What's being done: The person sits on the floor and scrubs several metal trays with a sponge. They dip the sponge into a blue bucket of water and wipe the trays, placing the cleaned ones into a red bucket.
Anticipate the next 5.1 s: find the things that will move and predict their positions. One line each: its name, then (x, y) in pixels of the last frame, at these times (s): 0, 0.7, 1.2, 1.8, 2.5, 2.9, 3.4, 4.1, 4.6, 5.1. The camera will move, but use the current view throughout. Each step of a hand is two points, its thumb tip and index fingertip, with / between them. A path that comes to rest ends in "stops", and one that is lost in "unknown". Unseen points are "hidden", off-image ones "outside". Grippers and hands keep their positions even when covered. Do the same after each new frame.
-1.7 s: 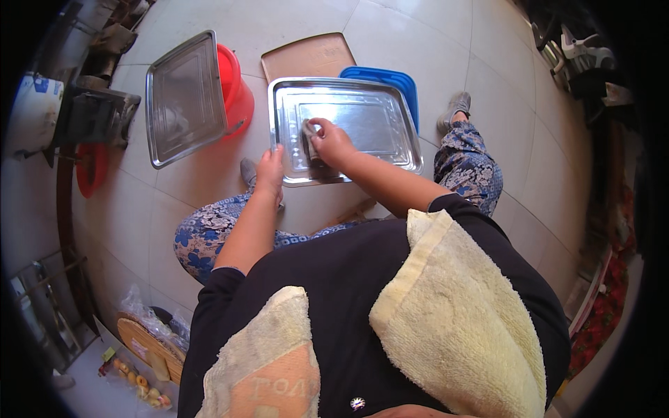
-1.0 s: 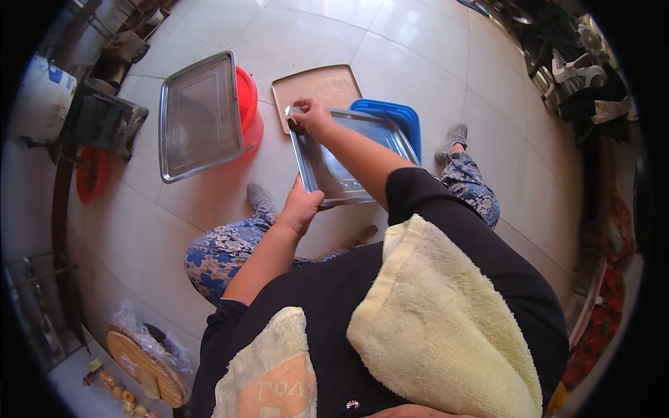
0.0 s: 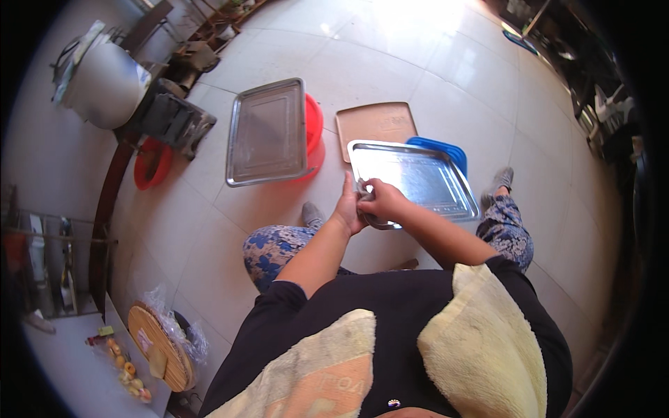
stainless steel tray: (411, 183) (413, 183) (393, 174) (425, 183) (420, 188) (403, 177) (411, 160) (411, 174) (410, 181) (418, 169)
gray scouring sponge: (363, 190) (413, 212) (422, 224) (435, 242) hidden hidden (405, 222) (451, 131) (394, 149) (356, 146)
left hand: (345, 173)/(379, 185) (369, 176)/(384, 178) (371, 175)/(382, 177) (396, 179)/(406, 182) (378, 170)/(395, 177) (367, 182)/(382, 174) (359, 175)/(369, 172) (354, 178)/(357, 179) (356, 178)/(360, 180) (361, 180)/(367, 170)
right hand: (360, 204)/(365, 189) (428, 221)/(423, 217) (402, 219)/(400, 215) (442, 256)/(437, 251) (470, 242)/(467, 237) (396, 237)/(396, 232) (425, 226)/(417, 220) (440, 136)/(436, 129) (396, 159)/(387, 151) (373, 152)/(366, 142)

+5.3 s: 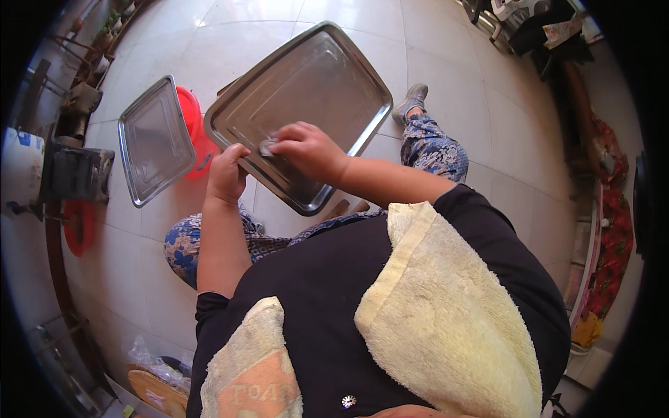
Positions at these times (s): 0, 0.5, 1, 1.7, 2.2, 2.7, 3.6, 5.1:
stainless steel tray: (300, 113) (266, 109) (242, 120) (252, 125) (274, 129) (270, 127) (266, 129) (271, 115)
gray scouring sponge: (269, 146) (272, 174) (338, 117) (304, 111) (277, 84) (239, 151) (253, 190) (186, 132)
left hand: (244, 145)/(248, 140) (218, 146)/(218, 145) (180, 133)/(185, 133) (195, 114)/(209, 117) (222, 128)/(228, 122) (208, 126)/(212, 126) (204, 126)/(205, 129) (227, 132)/(220, 120)
right hand: (287, 148)/(276, 145) (291, 176)/(284, 176) (341, 114)/(338, 109) (318, 126)/(308, 114) (276, 104)/(273, 88) (248, 179)/(239, 167) (263, 210)/(263, 202) (196, 129)/(194, 117)

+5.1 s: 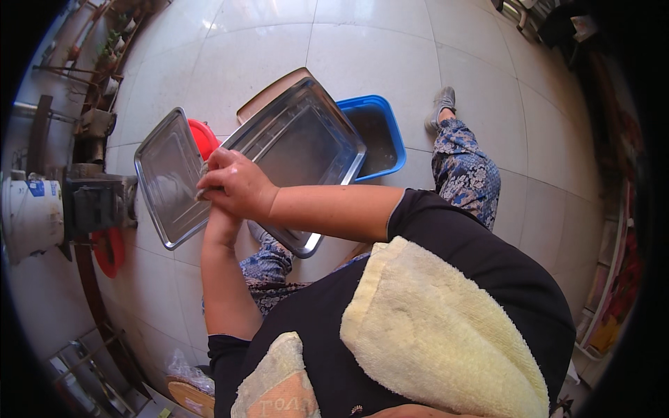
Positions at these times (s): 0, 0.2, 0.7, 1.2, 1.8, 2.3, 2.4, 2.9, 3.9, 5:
stainless steel tray: (290, 154) (292, 159) (281, 171) (280, 165) (284, 162) (284, 163) (280, 156) (289, 133) (307, 167) (287, 144)
gray scouring sponge: (202, 191) (239, 135) (280, 115) (241, 191) (306, 148) (290, 157) (251, 208) (387, 135) (363, 131) (278, 143)
left hand: (245, 180)/(236, 163) (252, 189)/(244, 168) (246, 198)/(246, 182) (206, 163)/(229, 156) (214, 162)/(231, 164) (212, 161)/(227, 169) (210, 162)/(224, 171) (231, 149)/(230, 132) (215, 165)/(236, 166) (219, 162)/(238, 159)
right hand: (211, 185)/(207, 174) (244, 141)/(243, 125) (283, 114)/(285, 103) (247, 194)/(236, 189) (308, 158)/(301, 152) (291, 170)/(288, 164) (269, 213)/(261, 204) (388, 141)/(385, 131) (368, 131)/(363, 128) (289, 155)/(280, 140)

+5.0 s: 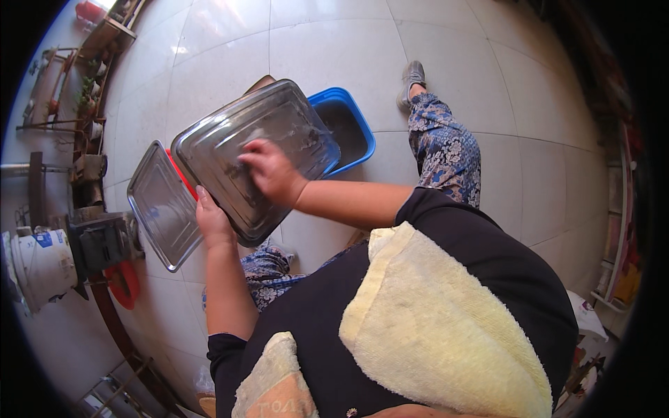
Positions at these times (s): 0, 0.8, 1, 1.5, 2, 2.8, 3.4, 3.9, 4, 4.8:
gray scouring sponge: (246, 159) (210, 163) (291, 93) (189, 173) (240, 97) (278, 93) (318, 129) (214, 166) (214, 188) (269, 131)
left hand: (197, 188)/(215, 180) (198, 198)/(214, 194) (201, 196)/(214, 194) (204, 184)/(219, 186) (207, 176)/(222, 186) (194, 196)/(206, 195) (195, 206)/(211, 200) (198, 192)/(217, 185) stops
right hand: (258, 168)/(246, 156) (229, 177)/(214, 172) (287, 104)/(282, 97) (203, 175)/(189, 173) (236, 98)/(232, 98) (278, 91)/(274, 88) (320, 133)/(321, 126) (237, 179)/(220, 159) (239, 198)/(218, 181) (282, 149)/(270, 129)

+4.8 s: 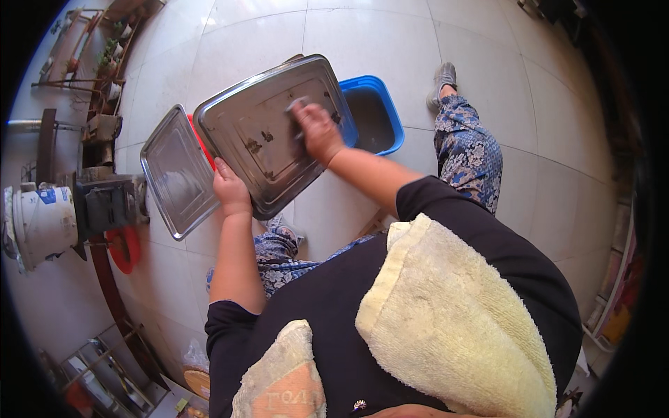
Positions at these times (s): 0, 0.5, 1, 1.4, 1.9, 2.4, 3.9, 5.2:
stainless steel tray: (276, 134) (273, 133) (278, 127) (280, 126) (272, 124) (278, 131) (289, 126) (297, 143)
gray scouring sponge: (297, 108) (285, 108) (270, 108) (332, 79) (257, 72) (336, 72) (232, 88) (333, 100)
left hand: (218, 158)/(234, 159) (211, 164)/(228, 161) (221, 154)/(236, 154) (226, 150)/(237, 152) (221, 151)/(234, 155) (216, 162)/(230, 162) (224, 134)/(246, 124) (230, 140)/(250, 134)
right hand: (308, 127)/(299, 106) (363, 135)/(362, 134) (283, 126)/(275, 105) (328, 84)/(329, 72) (270, 80)/(257, 72) (342, 77)/(337, 69) (248, 97)/(235, 89) (341, 104)/(334, 100)

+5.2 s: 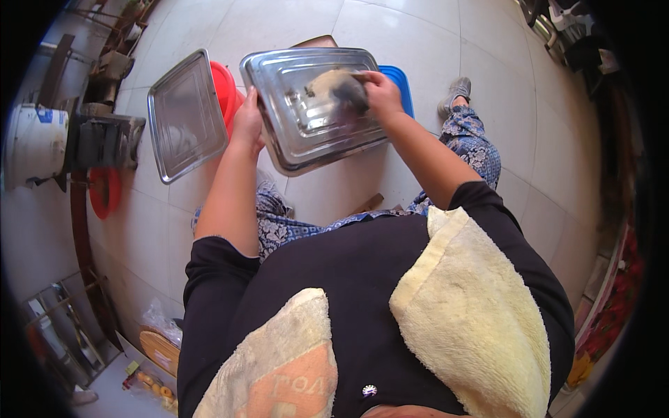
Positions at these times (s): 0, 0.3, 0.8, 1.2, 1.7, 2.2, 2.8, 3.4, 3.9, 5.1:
stainless steel tray: (317, 107) (324, 98) (339, 113) (341, 112) (325, 94) (310, 99) (316, 104) (322, 107) (313, 116) (320, 130)
gray scouring sponge: (359, 77) (270, 104) (310, 154) (273, 147) (278, 100) (282, 67) (382, 95) (312, 143) (391, 107) (387, 91)
left hand: (252, 87)/(273, 87) (257, 78)/(278, 78) (272, 89)/(290, 92) (270, 95)/(290, 103) (236, 82)/(273, 85) (253, 93)/(266, 101) (247, 108)/(262, 105) (243, 120)/(261, 120) (246, 134)/(262, 135) (246, 125)/(259, 129)
right hand: (365, 82)/(359, 78) (281, 109)/(279, 105) (324, 170)/(313, 172) (285, 155)/(280, 154) (269, 116)/(263, 114) (291, 62)/(281, 61) (383, 99)/(381, 99) (318, 160)/(314, 153) (387, 116)/(389, 112) (369, 93)/(373, 87)

